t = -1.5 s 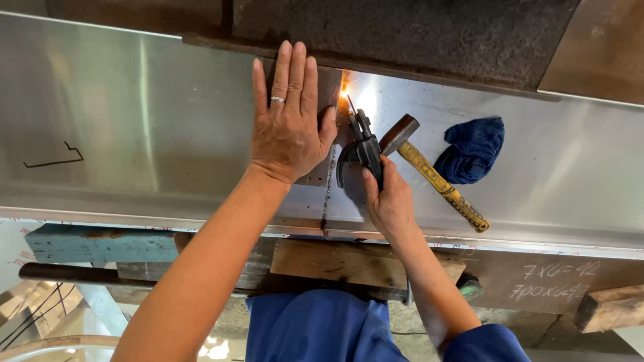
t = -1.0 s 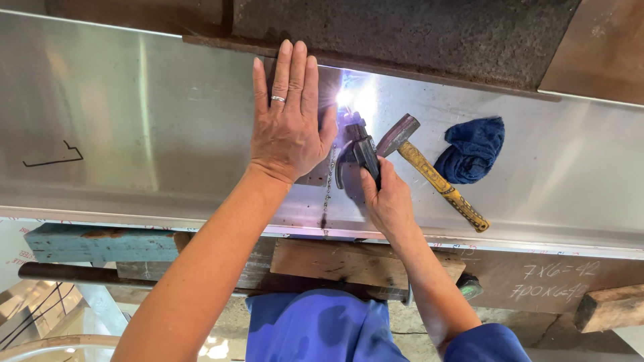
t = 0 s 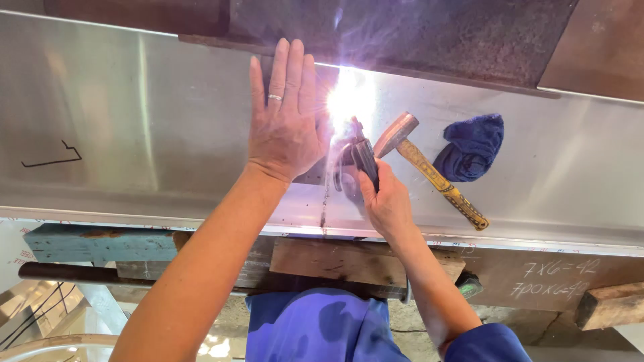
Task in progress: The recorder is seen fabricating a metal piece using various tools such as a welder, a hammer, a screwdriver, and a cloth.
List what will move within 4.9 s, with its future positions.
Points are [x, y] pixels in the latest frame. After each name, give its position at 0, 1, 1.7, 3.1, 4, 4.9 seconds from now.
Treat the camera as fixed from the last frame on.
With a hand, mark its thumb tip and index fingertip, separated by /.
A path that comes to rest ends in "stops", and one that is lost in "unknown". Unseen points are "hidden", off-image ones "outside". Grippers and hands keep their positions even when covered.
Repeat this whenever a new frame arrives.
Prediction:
black welding electrode holder: [363, 156] [363, 162] [360, 159] [360, 165] stops
right hand: [361, 174]/[370, 160] [360, 181]/[370, 167] [360, 180]/[370, 164] [361, 185]/[371, 168] [360, 187]/[370, 172] [358, 189]/[369, 174]

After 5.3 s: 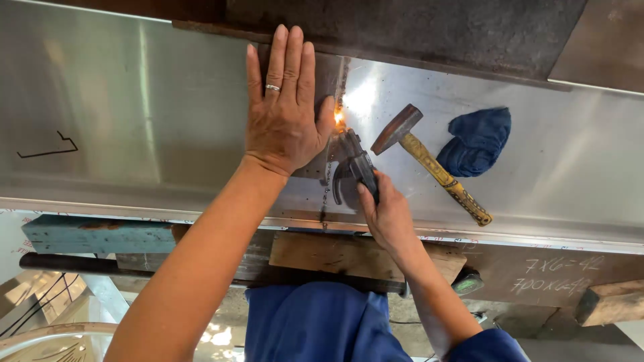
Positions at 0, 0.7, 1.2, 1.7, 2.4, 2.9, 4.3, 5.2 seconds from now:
black welding electrode holder: [360, 167] [358, 169] [358, 171] [359, 174] [357, 175] [357, 176] [360, 182] [359, 187]
right hand: [361, 187]/[372, 171] [358, 190]/[368, 181] [360, 193]/[370, 177] [360, 195]/[372, 180] [359, 197]/[371, 182] [358, 198]/[370, 182] [363, 200]/[371, 182] [365, 206]/[374, 191]

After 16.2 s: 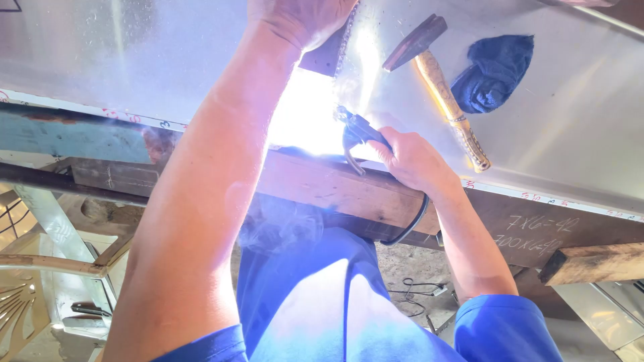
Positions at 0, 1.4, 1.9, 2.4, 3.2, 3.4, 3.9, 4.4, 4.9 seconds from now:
black welding electrode holder: [363, 133] [358, 136] [358, 136] [457, 160] [544, 174] [542, 173] [540, 182] [554, 194] [537, 199]
dark blue cloth: [493, 72] [493, 72] [493, 72] [493, 72] [493, 72] [493, 72] [493, 72] [493, 72] [522, 27]
right hand: [369, 142]/[380, 144] [367, 149]/[384, 150] [366, 148]/[383, 152] [477, 197]/[484, 179] [538, 194]/[558, 194] [537, 196]/[554, 194] [532, 203]/[557, 199] [558, 208]/[595, 217] [522, 46]/[552, 25]

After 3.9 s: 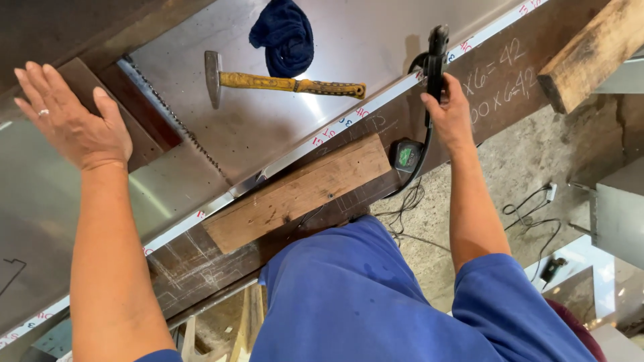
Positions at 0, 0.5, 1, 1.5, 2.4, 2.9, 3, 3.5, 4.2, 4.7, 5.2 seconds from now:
black welding electrode holder: [435, 70] [442, 71] [437, 86] stops
dark blue cloth: [284, 38] [284, 38] [258, 26] [164, 113] [194, 163] [199, 172] [213, 181] [184, 116] [188, 131] [164, 112] [160, 102]
left hand: [97, 104]/[45, 69] [99, 99]/[46, 66] [107, 90]/[45, 63] [107, 97]/[49, 75] [106, 97]/[51, 73] unknown
right hand: [424, 96]/[439, 74] [430, 83]/[460, 63] [262, 37]/[258, 13] [174, 132]/[158, 112] [194, 147]/[185, 141] [218, 171]/[198, 160] [229, 178]/[215, 176] [204, 145]/[174, 124] [196, 144]/[160, 116] [170, 128]/[136, 96] [151, 97]/[132, 79]

